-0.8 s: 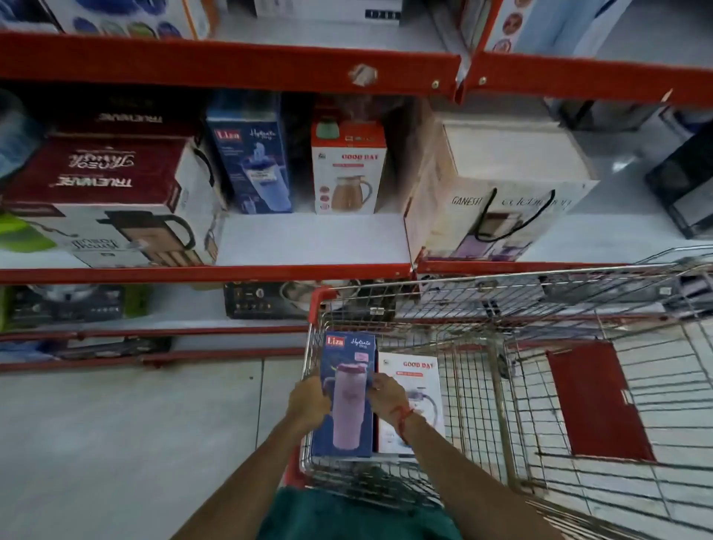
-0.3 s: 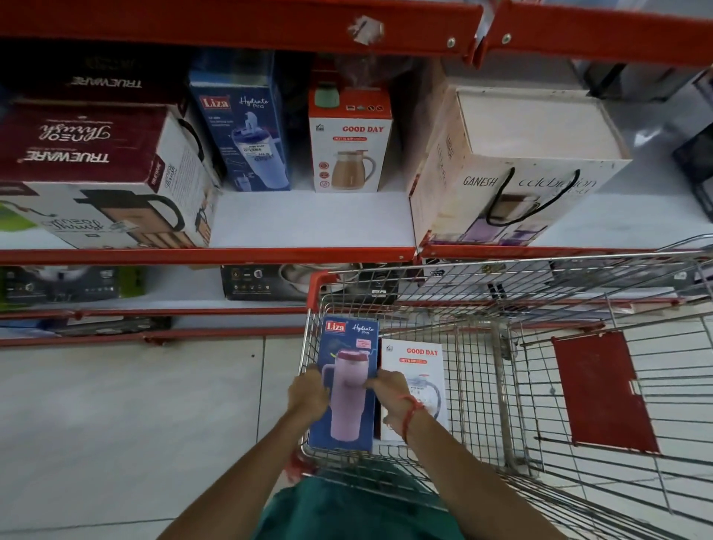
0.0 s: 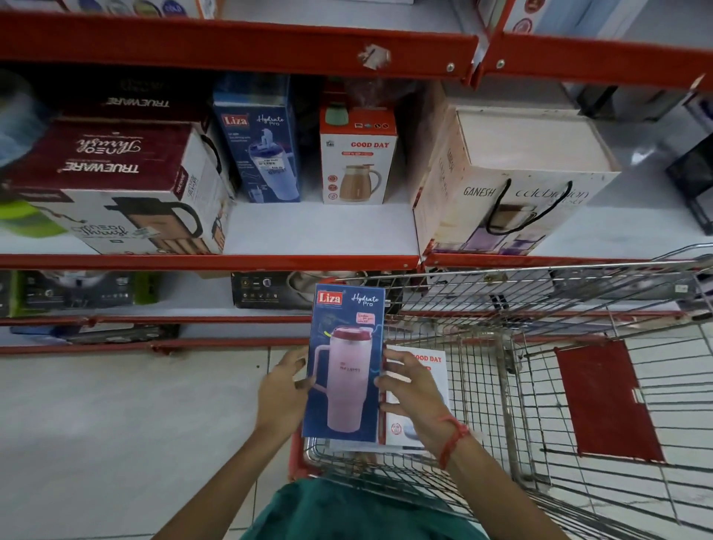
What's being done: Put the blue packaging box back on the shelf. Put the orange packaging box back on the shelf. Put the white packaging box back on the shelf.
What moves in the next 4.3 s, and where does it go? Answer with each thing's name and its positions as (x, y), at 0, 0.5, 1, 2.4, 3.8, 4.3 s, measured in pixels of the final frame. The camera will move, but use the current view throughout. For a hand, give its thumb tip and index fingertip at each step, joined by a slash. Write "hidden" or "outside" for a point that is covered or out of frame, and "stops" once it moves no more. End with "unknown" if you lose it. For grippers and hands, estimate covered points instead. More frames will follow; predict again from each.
blue Liza tumbler box: (344, 363) (312, 274) (260, 176) (257, 184) stops
orange and white Good Day jug box: (419, 396) (419, 396) hidden (382, 364) (358, 186) (358, 186)
white Rishabh casserole box: (359, 448) (359, 448) (359, 448) (359, 448) (359, 448) (380, 380)
left hand: (316, 372)/(311, 348) (274, 302)/(271, 279) (225, 215)/(217, 208) (362, 371)/(356, 373) (332, 279)/(321, 245) (349, 414)/(337, 396)
right hand: (376, 378)/(376, 359) (333, 288)/(348, 262) (275, 215)/(301, 196) (401, 353)/(407, 344) (396, 263)/(401, 256) (395, 404)/(401, 399)

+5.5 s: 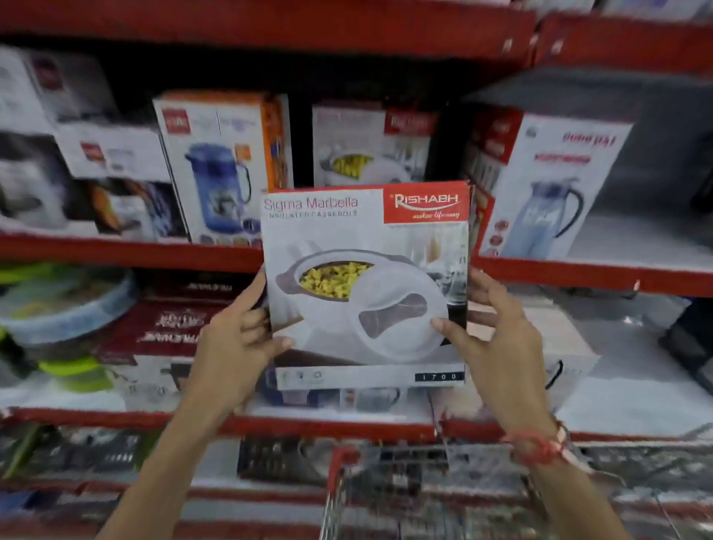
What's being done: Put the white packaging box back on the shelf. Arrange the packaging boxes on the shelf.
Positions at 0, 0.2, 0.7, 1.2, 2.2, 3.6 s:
orange and white Good Day jug box: (371, 400) (371, 400) (371, 400) (371, 400) (360, 358) (378, 364)
white Rishabh casserole box: (367, 285) (378, 184) (372, 174) (368, 179) stops
left hand: (287, 346)/(273, 266) (299, 238)/(281, 172) (308, 206)/(291, 156) (261, 287)/(263, 269) (313, 383)/(314, 379) (317, 213)/(298, 193)
right hand: (434, 319)/(463, 268) (442, 225)/(477, 170) (413, 205)/(442, 175) (338, 289)/(343, 268) (362, 354)/(395, 321) (390, 252)/(446, 192)

